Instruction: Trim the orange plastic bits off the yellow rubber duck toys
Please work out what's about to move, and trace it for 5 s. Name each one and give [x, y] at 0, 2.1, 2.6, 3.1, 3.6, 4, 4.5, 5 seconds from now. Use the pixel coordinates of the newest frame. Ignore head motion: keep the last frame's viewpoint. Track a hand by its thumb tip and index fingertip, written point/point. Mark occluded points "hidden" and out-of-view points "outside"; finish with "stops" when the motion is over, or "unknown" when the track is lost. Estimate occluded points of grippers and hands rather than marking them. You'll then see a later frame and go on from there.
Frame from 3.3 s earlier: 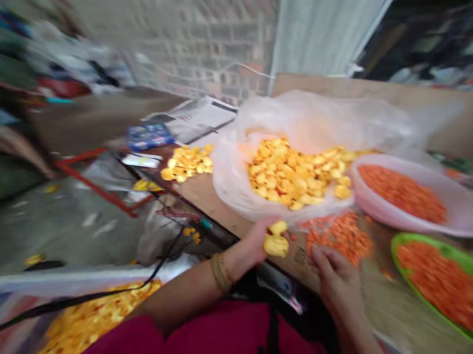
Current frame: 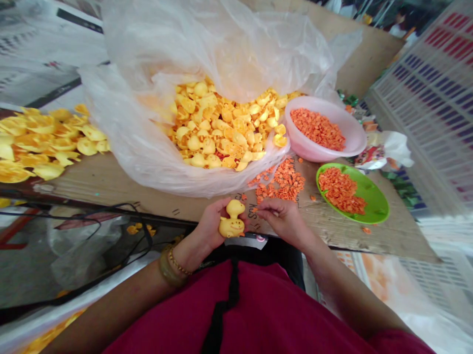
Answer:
yellow plastic duck shell: hidden [244, 199] [230, 213] [232, 213] [229, 225] [231, 218] [230, 205] [227, 213]
small orange plastic piece: hidden hidden hidden hidden hidden hidden [242, 197] [246, 211]
left hand: [234, 201]/[244, 205] [192, 227]/[206, 235] [235, 204]/[232, 198] [233, 205]/[237, 207] [242, 218]/[236, 218] [243, 228]/[236, 206] [234, 197]/[229, 189] [226, 194]/[232, 199]
right hand: [259, 210]/[254, 213] [259, 203]/[262, 188] [261, 183]/[261, 182] [250, 217]/[251, 201] [246, 231]/[239, 232] [257, 199]/[258, 207] [247, 192]/[247, 200] [250, 210]/[248, 213]

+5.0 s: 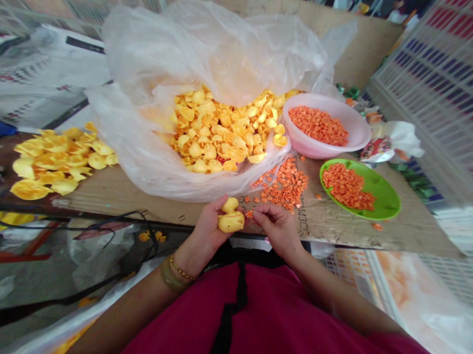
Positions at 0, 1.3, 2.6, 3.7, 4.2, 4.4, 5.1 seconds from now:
yellow plastic duck shell: [231, 217] [232, 227] [232, 225] [232, 227] [231, 228] [229, 231] [227, 234]
small orange plastic piece: [249, 214] [244, 231] hidden [238, 230] [237, 245] hidden hidden
left hand: [229, 198]/[235, 202] [232, 205]/[236, 210] [232, 205]/[240, 208] [235, 207]/[240, 214] [235, 209]/[244, 214] [234, 210]/[241, 216] [231, 214]/[237, 221]
right hand: [252, 213]/[251, 216] [252, 234]/[250, 239] unknown

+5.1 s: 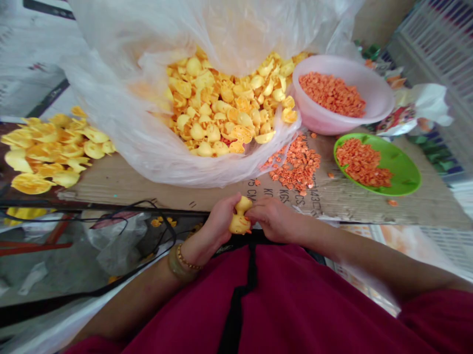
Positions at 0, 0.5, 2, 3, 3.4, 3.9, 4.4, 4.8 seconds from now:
yellow plastic duck shell: [240, 216] [240, 215] [226, 228] [241, 189] [243, 191] [236, 197] [230, 210] [231, 253]
left hand: [243, 196]/[249, 204] [242, 192]/[245, 199] [237, 207]/[234, 208] [246, 181]/[247, 181] [235, 196]/[245, 184] [235, 206]/[230, 191] [239, 193]/[229, 185] [245, 237]/[244, 231]
right hand: [256, 220]/[251, 226] [253, 222]/[246, 226] [243, 231]/[238, 234] [259, 202]/[252, 198] [275, 177]/[271, 178] [267, 176]/[262, 178] [237, 199]/[238, 216] [286, 169]/[283, 172]

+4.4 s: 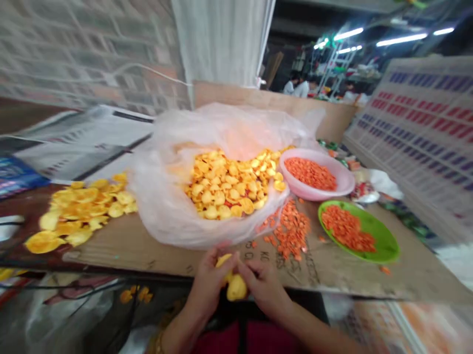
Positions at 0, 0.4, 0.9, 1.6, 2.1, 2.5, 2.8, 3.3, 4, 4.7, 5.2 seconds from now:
yellow plastic duck shell: [232, 278] [231, 335] [239, 298] [246, 264] [246, 277] [239, 262] [231, 264] [236, 272] [235, 279] [236, 299] [241, 284]
small orange plastic piece: hidden hidden hidden [267, 261] [253, 249] [250, 247] [252, 263] [250, 272] [252, 270] hidden hidden
left hand: [242, 259]/[233, 250] [246, 312]/[245, 306] unknown
right hand: [240, 266]/[239, 286] [285, 234]/[282, 237] [280, 230]/[279, 219] [271, 261]/[270, 260] [256, 250]/[254, 252] [256, 243]/[255, 248] [257, 261]/[255, 263] [254, 275]/[248, 281] [255, 271]/[252, 279] [254, 308]/[245, 316] [257, 291]/[250, 294]

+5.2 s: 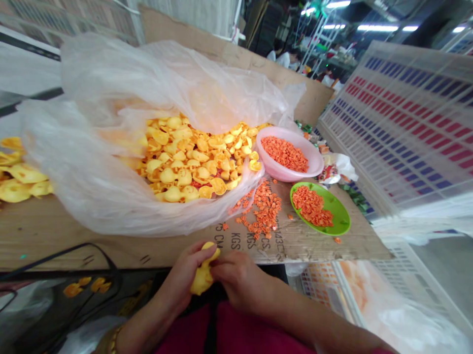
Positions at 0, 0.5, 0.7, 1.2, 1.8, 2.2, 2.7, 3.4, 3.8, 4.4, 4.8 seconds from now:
yellow plastic duck shell: [205, 269] [199, 253] [189, 246] [185, 236] [200, 251] [199, 258] [197, 261] hidden hidden hidden hidden
yellow plastic duck shell: hidden hidden hidden hidden hidden hidden hidden [215, 188] [235, 180] [193, 267] [196, 264]
small orange plastic piece: hidden hidden hidden hidden [223, 247] [211, 267] [210, 270] hidden hidden hidden hidden
left hand: [217, 248]/[214, 247] [206, 235]/[209, 231] [195, 230]/[199, 225] [187, 222]/[191, 216] [199, 232]/[209, 231] [202, 239]/[206, 241] [195, 240]/[202, 243] unknown
right hand: [223, 273]/[215, 277] [262, 217]/[259, 219] [277, 211]/[271, 210] [266, 194]/[262, 195] [231, 242]/[220, 243] [217, 266]/[211, 273] [213, 272]/[211, 277] [215, 193]/[218, 196] [231, 183]/[231, 182] [238, 221]/[240, 219] [223, 241]/[222, 245]

